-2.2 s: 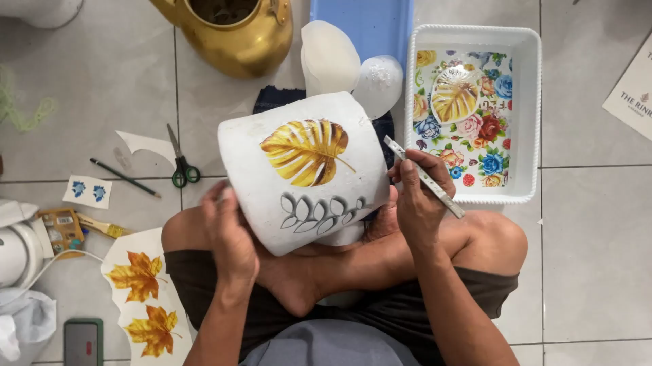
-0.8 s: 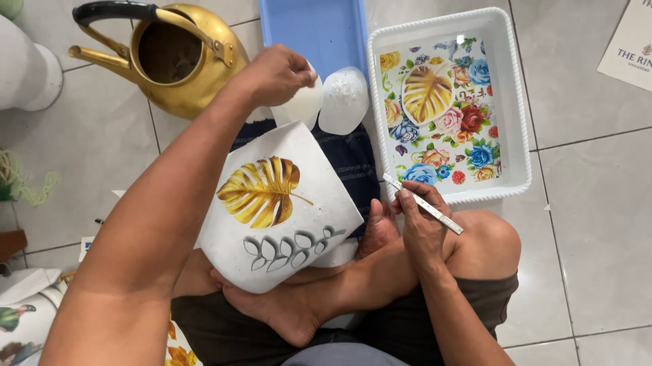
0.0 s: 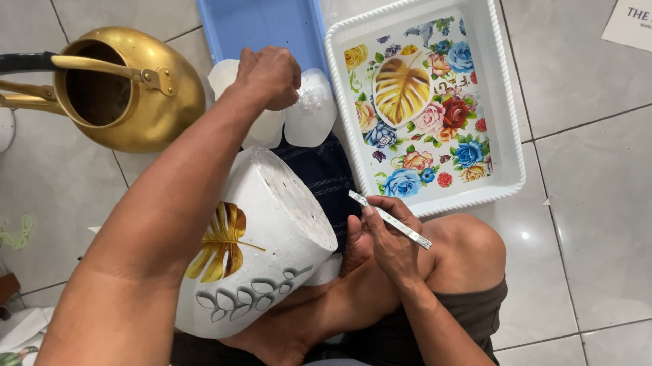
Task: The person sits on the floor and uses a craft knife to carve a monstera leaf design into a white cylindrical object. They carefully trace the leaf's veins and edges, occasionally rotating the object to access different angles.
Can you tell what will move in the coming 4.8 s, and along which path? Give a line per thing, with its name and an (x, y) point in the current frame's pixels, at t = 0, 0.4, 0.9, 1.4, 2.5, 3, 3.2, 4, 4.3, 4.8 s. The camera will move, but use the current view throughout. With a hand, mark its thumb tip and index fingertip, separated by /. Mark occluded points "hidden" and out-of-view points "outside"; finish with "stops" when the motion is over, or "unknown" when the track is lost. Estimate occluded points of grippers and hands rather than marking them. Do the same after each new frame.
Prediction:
silver craft knife: (390, 220) (389, 223) (394, 241) (397, 238) (392, 241) (395, 246) (392, 240) (357, 269) (345, 262) (346, 259)
left hand: (286, 93)/(295, 95) (308, 290)/(306, 267) (328, 315)/(326, 291) outside (336, 303)/(331, 272) (342, 303)/(340, 273) (292, 309)/(240, 254) (223, 355)/(192, 329) (279, 306)/(249, 270) (285, 304)/(242, 262)
right hand: (367, 207)/(367, 200) (365, 211)/(367, 204) (369, 226)/(370, 222) (375, 223)/(374, 218) (368, 227)/(371, 219) (368, 228)/(370, 222) (370, 227)/(371, 220) (335, 250)/(328, 238) (319, 251)/(319, 236) (321, 249)/(323, 234)

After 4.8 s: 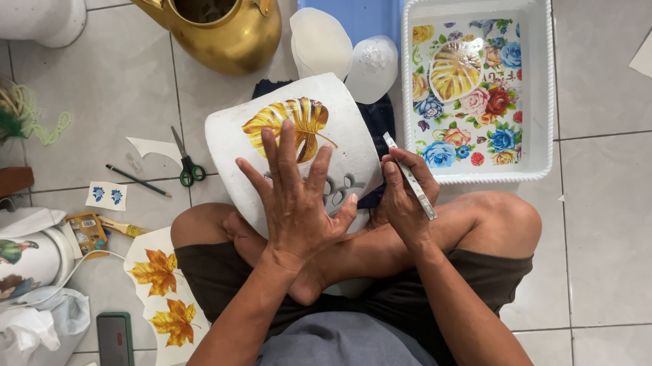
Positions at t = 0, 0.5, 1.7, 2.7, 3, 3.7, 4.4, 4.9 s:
silver craft knife: (410, 176) (410, 177) (410, 179) (420, 185) (398, 200) (392, 185) stops
left hand: (355, 195)/(330, 145) (358, 198)/(334, 148) (358, 207)/(346, 162) (303, 193)/(274, 163) (272, 179)/(234, 141) (265, 179)/(235, 147) (267, 179)/(240, 149) (267, 179)/(242, 149)
right hand: (388, 163)/(392, 152) (390, 164)/(392, 153) (387, 166)/(392, 154) (404, 168)/(403, 155) (372, 180)/(379, 170) (366, 171)/(365, 166) stops

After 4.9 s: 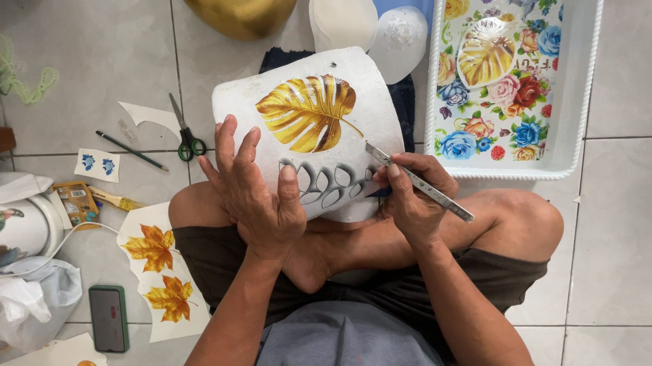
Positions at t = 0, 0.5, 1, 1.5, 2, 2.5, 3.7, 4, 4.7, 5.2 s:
silver craft knife: (419, 182) (418, 181) (447, 153) (437, 146) (436, 144) (435, 143) (424, 170) stops
left hand: (287, 170)/(258, 133) (288, 169)/(259, 132) (286, 172)/(260, 134) (286, 170)/(266, 138) (288, 169)/(268, 139) (289, 169)/(268, 138) (289, 169)/(271, 140) stops
right hand: (394, 163)/(393, 160) (393, 163)/(392, 158) (421, 139)/(420, 153) (404, 141)/(406, 140) (403, 134)/(404, 139) (402, 132)/(402, 135) (399, 149)/(401, 154) stops

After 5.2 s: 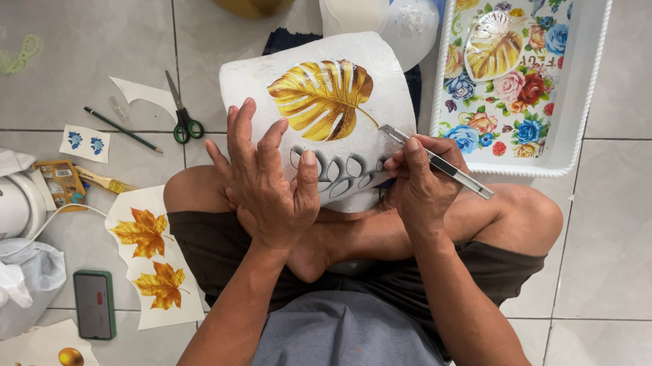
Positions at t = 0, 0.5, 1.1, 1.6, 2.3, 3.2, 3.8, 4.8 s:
white cylindrical pot with gold leaf design: (318, 119) (318, 118) (318, 119) (317, 119) (317, 119) (325, 137) (335, 143) (315, 140)
silver craft knife: (436, 162) (436, 161) (436, 162) (436, 163) (436, 162) (473, 176) (459, 194) (445, 196)
left hand: (307, 154)/(287, 126) (308, 154)/(288, 126) (308, 155)/(289, 127) (307, 155)/(290, 127) (307, 155)/(290, 126) (241, 154)/(215, 123) (229, 125)/(281, 94) (205, 111)/(250, 111)
right hand: (414, 139)/(415, 142) (414, 139)/(414, 141) (414, 141)/(414, 142) (414, 141)/(414, 142) (413, 141)/(413, 142) (454, 138)/(450, 117) (450, 166)/(439, 150) (444, 171)/(442, 146)

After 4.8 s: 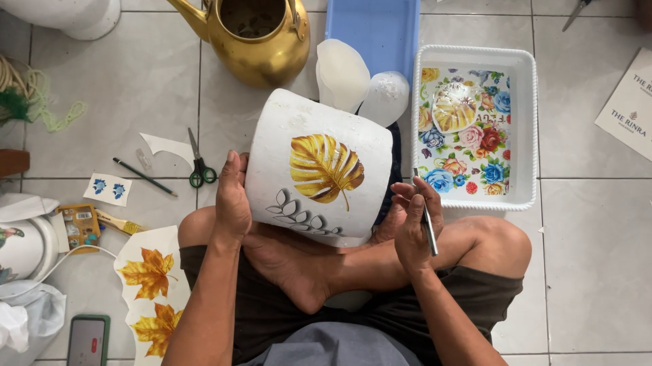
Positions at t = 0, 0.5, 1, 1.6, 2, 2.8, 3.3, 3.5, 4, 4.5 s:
white cylindrical pot with gold leaf design: (319, 169) (321, 167) (320, 167) (321, 165) (325, 163) (331, 153) (328, 156) (318, 166) (313, 157) (330, 165)
silver craft knife: (425, 217) (400, 209) (423, 210) (421, 154) (409, 144) (420, 188) (413, 206) (389, 236) (434, 122) (412, 94)
left hand: (239, 146)/(270, 148) (255, 152)/(270, 169) (247, 158)/(266, 174) (231, 175)/(257, 194) (249, 163)/(261, 191) (276, 106)/(281, 131) (298, 89)/(263, 113) (308, 91)/(289, 117) (211, 202)/(187, 179) (285, 226)/(256, 216)
right hand: (422, 196)/(418, 177) (362, 203)/(404, 172) (419, 188)/(421, 171) (417, 138)/(409, 128) (404, 126)/(392, 120) (421, 160)/(409, 154) (413, 181)/(397, 182) (392, 211)/(383, 202) (429, 111)/(418, 105) (402, 73)/(387, 89)

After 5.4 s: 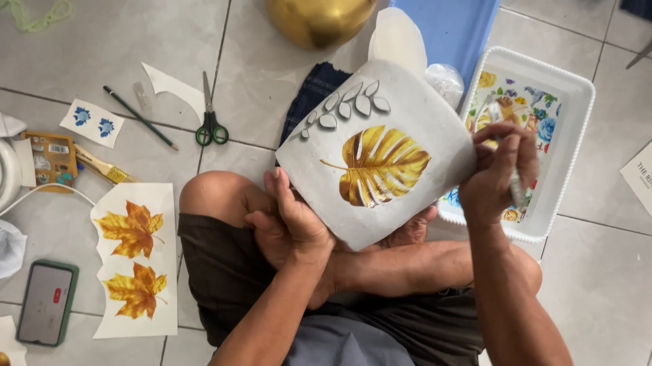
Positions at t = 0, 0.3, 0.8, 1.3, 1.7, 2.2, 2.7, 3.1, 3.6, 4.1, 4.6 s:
silver craft knife: (508, 163) (512, 184) (446, 263) (419, 251) (408, 240) (404, 238) (403, 237) (403, 237) (401, 237) (400, 240) (400, 243)
left hand: (278, 171)/(284, 155) (294, 166)/(268, 166) (294, 167)/(275, 165) (297, 161)/(275, 159) (301, 154)/(277, 152) (304, 153)/(279, 150) stops
right hand: (517, 136)/(495, 135) (512, 150)/(499, 145) (436, 260)/(440, 225) (396, 222)/(409, 218) (390, 209)/(397, 209) (390, 207)/(394, 206) (391, 207)/(394, 205) (391, 204)/(393, 206) (389, 205)/(393, 207) (390, 208)/(394, 211) (388, 213)/(394, 214)

